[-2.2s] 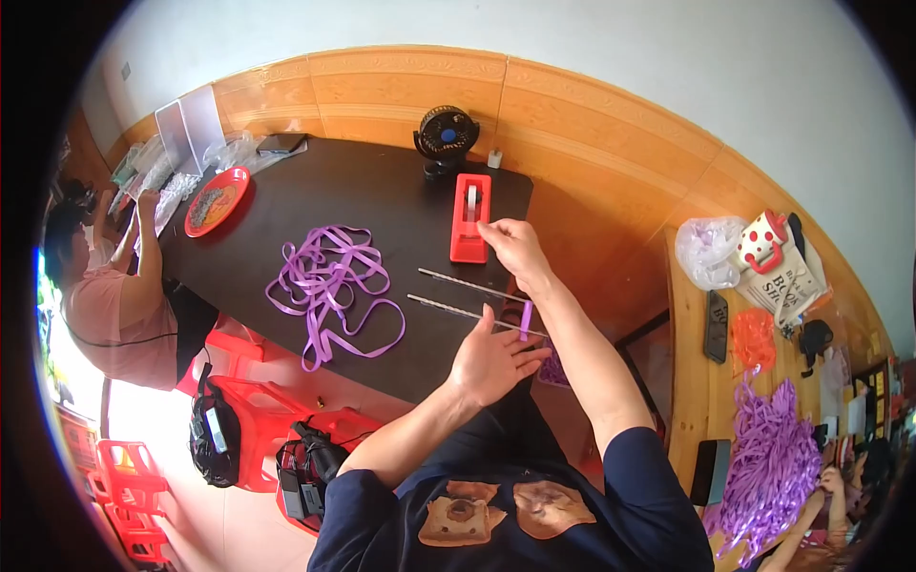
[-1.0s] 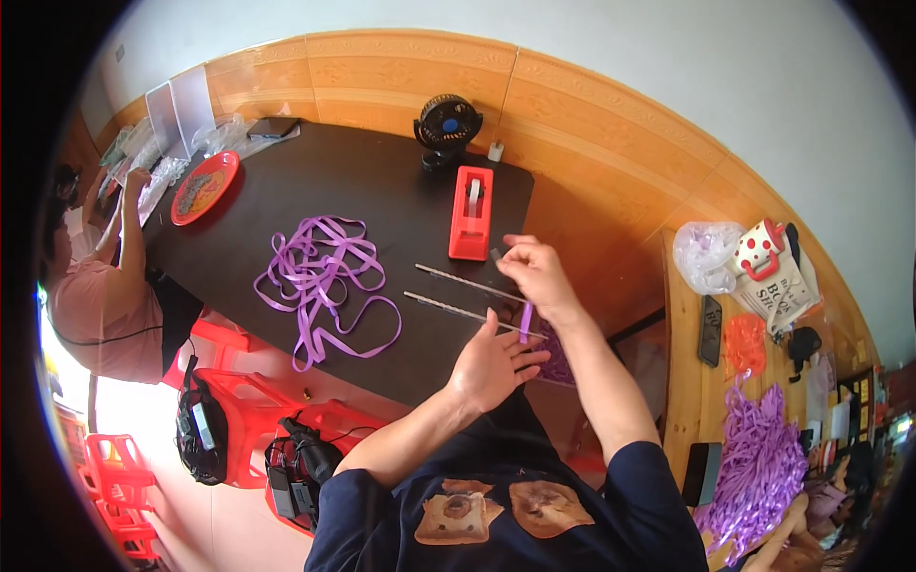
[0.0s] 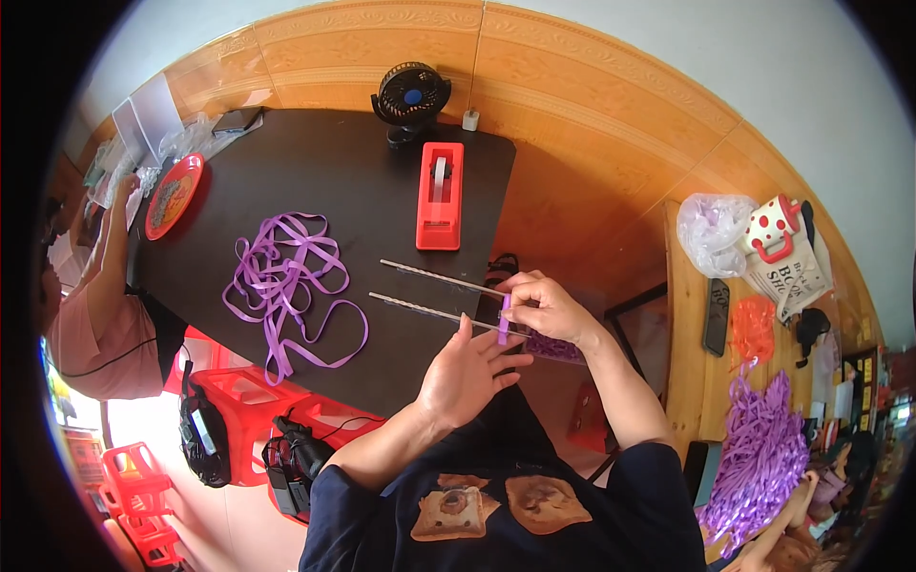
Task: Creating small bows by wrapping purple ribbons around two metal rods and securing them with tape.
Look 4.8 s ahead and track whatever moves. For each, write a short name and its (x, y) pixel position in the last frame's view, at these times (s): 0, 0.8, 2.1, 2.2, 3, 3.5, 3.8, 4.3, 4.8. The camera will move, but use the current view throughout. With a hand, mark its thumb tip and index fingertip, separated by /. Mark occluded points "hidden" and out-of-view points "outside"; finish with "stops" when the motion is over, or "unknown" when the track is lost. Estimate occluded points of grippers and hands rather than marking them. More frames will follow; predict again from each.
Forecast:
left hand: (463, 316)/(515, 330) (464, 318)/(515, 329) (468, 322)/(517, 332) (469, 323)/(518, 332) (467, 321)/(517, 329) (466, 320)/(516, 330) (465, 320)/(516, 329) (466, 321)/(515, 330) (480, 328)/(520, 332)
right hand: (508, 314)/(516, 319) (503, 320)/(514, 320) (502, 318)/(492, 320) (499, 316)/(491, 319) (521, 306)/(508, 283) (551, 284)/(504, 279) (513, 304)/(520, 277) (506, 313)/(504, 276) (538, 303)/(509, 271)

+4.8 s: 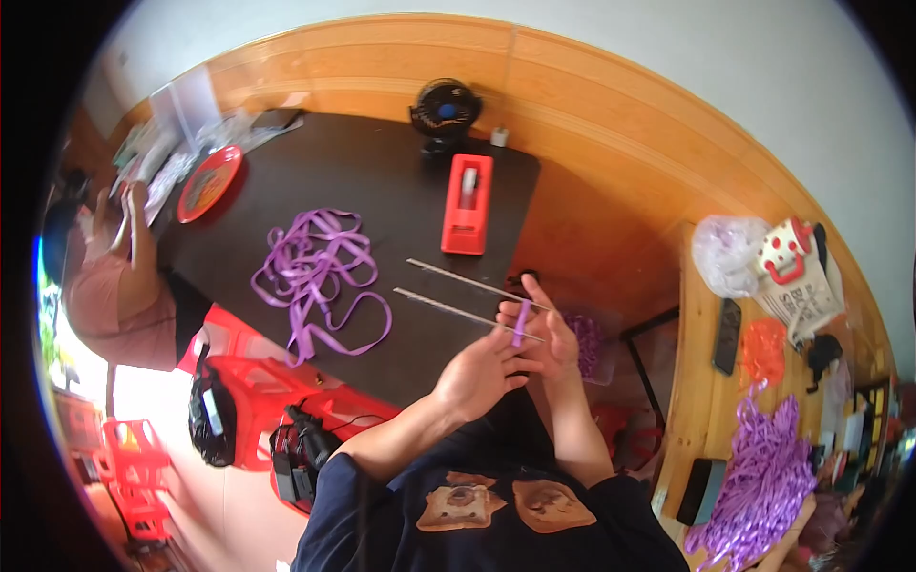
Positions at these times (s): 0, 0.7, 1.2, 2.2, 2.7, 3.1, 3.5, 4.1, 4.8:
long purple ribbon loop: (356, 326) (356, 326) (356, 326) (538, 390) (538, 392) (535, 401) (534, 413) (532, 416) (557, 338)
clear plastic bin of purple bows: (585, 347) (581, 347) (567, 348) (581, 355) stops
left hand: (499, 328)/(536, 337) outside (448, 459)/(444, 455) (499, 413)/(508, 408) (528, 421)/(537, 410) (523, 411)/(529, 408) (521, 414)/(524, 411) (510, 410)/(520, 393) (546, 359)/(554, 359)
right hand: (556, 311)/(531, 281) (613, 329)/(622, 321) (569, 352)/(571, 345) (586, 366)/(581, 351) (552, 410)/(552, 381) (552, 400)/(548, 389) (537, 410)/(537, 401) (535, 400)/(536, 394) (571, 321)/(573, 310)

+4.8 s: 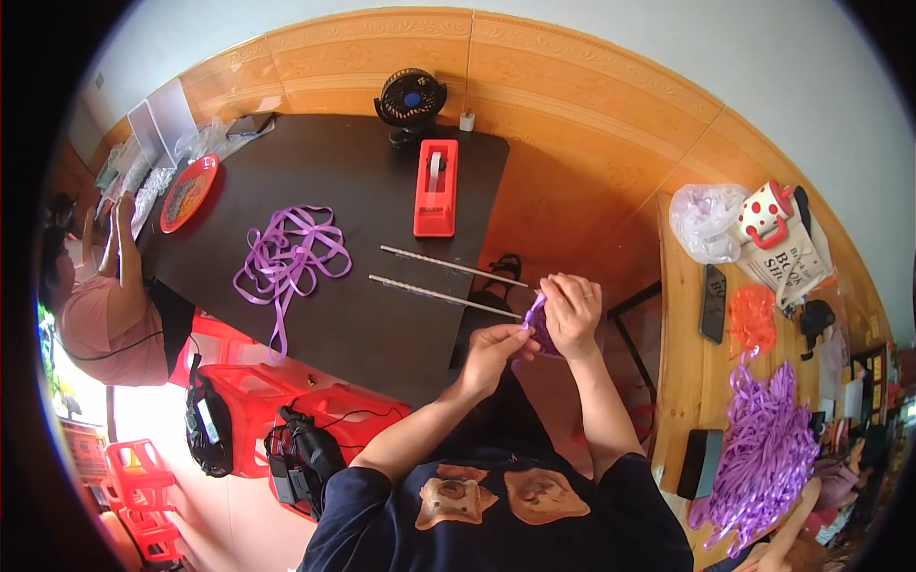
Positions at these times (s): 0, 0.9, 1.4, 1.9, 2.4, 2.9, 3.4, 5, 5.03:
long purple ribbon loop: (532, 313) (501, 312) (487, 364) (482, 359) (479, 362) (478, 370) (490, 363) (525, 409) (526, 407)
left hand: (525, 336)/(534, 336) (497, 345)/(507, 343) (478, 436)/(493, 438) (471, 420)/(478, 376) (462, 432)/(469, 423) (462, 439)/(467, 437) (469, 437)/(477, 433) (528, 406)/(530, 366) (528, 406)/(529, 369)
right hand: (547, 296)/(546, 283) (488, 308)/(491, 300) (472, 403)/(467, 406) (474, 420)/(467, 420) (464, 436)/(462, 434) (483, 373)/(484, 372) (512, 336)/(506, 337) (522, 389)/(521, 399) (522, 389)/(522, 400)

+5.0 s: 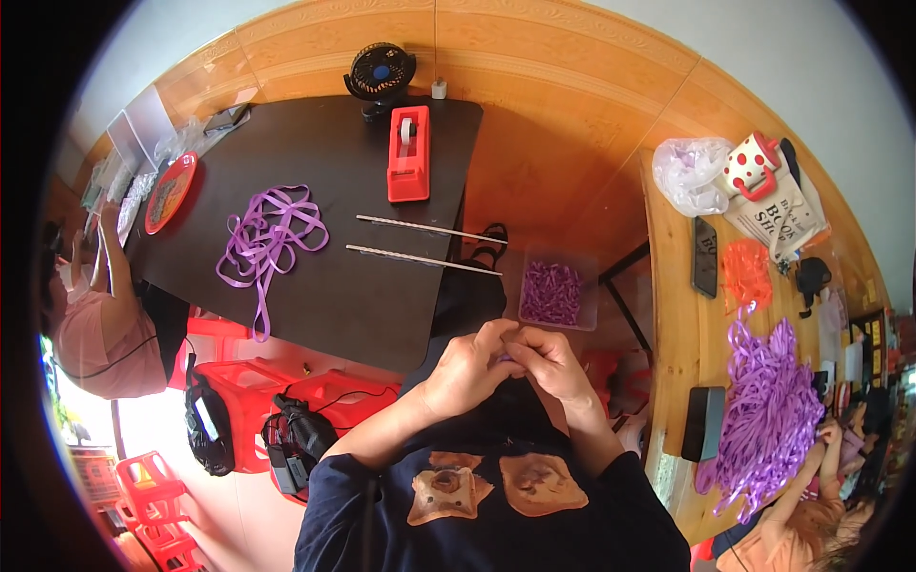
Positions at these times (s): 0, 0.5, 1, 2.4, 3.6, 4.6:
long purple ribbon loop: (504, 359) (509, 361) (503, 366) (479, 378) (488, 381) (443, 280)
left hand: (515, 368)/(513, 328) (505, 358)/(504, 354) (503, 352)/(503, 363) (496, 335)/(480, 337) (476, 364)/(474, 361) (202, 285)/(208, 276)
right hand: (509, 350)/(509, 362) (511, 339)/(510, 355) (507, 345)/(513, 353) (498, 321)/(509, 331) (495, 350)/(494, 362) (707, 285)/(697, 282)

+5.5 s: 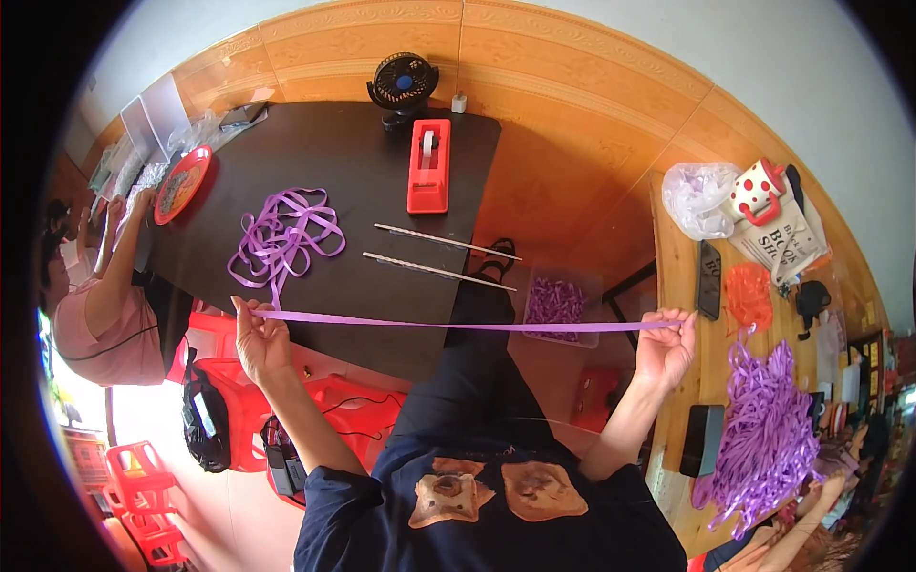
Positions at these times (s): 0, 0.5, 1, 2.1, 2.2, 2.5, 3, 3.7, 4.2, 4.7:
long purple ribbon loop: (465, 326) (462, 326) (463, 323) (466, 338) (466, 338) (490, 372) (508, 383) (504, 387) (509, 395) (510, 396)
left hand: (234, 304)/(242, 305) (236, 304)/(246, 299) (248, 306)/(248, 293) (230, 320)/(229, 313) (229, 320)/(228, 313) (314, 337)/(317, 322) (505, 381)/(507, 379) (501, 382)/(504, 382) (501, 402)/(500, 402) (503, 406)/(503, 404)
right hand: (695, 316)/(686, 322) (696, 318)/(688, 321) (693, 321)/(684, 325) (703, 333)/(693, 336) (703, 333)/(693, 336) (703, 326)/(693, 331) (519, 388)/(526, 377) (514, 391)/(522, 378) (508, 420)/(518, 398) (510, 417)/(520, 401)

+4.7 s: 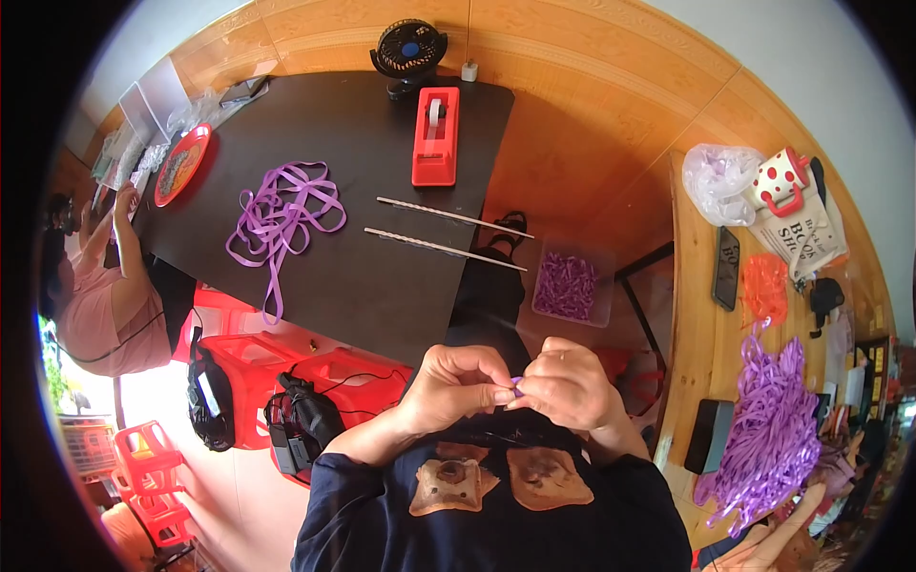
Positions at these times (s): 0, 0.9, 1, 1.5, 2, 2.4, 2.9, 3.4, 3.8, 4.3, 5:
long purple ribbon loop: (517, 386) (513, 388) (513, 392) (513, 394) (534, 366) (527, 304) (509, 268) (504, 287) (489, 316) stops
left hand: (509, 395)/(509, 394) (503, 401)/(504, 405) (500, 407)/(502, 409) (498, 419)/(502, 416) (519, 378)/(520, 374) (526, 322)/(531, 323) (501, 280)/(505, 278) (506, 332)/(509, 329) (479, 372)/(482, 375) (470, 372)/(472, 370) (475, 363)/(479, 358)
right hand: (516, 408)/(527, 392) (522, 402)/(523, 395) (524, 406)/(521, 401) (525, 419)/(528, 416) (556, 353)/(559, 343) (553, 265)/(551, 255) (516, 216)/(512, 207) (494, 296)/(496, 291) (478, 376)/(472, 376) (461, 411)/(458, 409) (486, 396)/(482, 390)

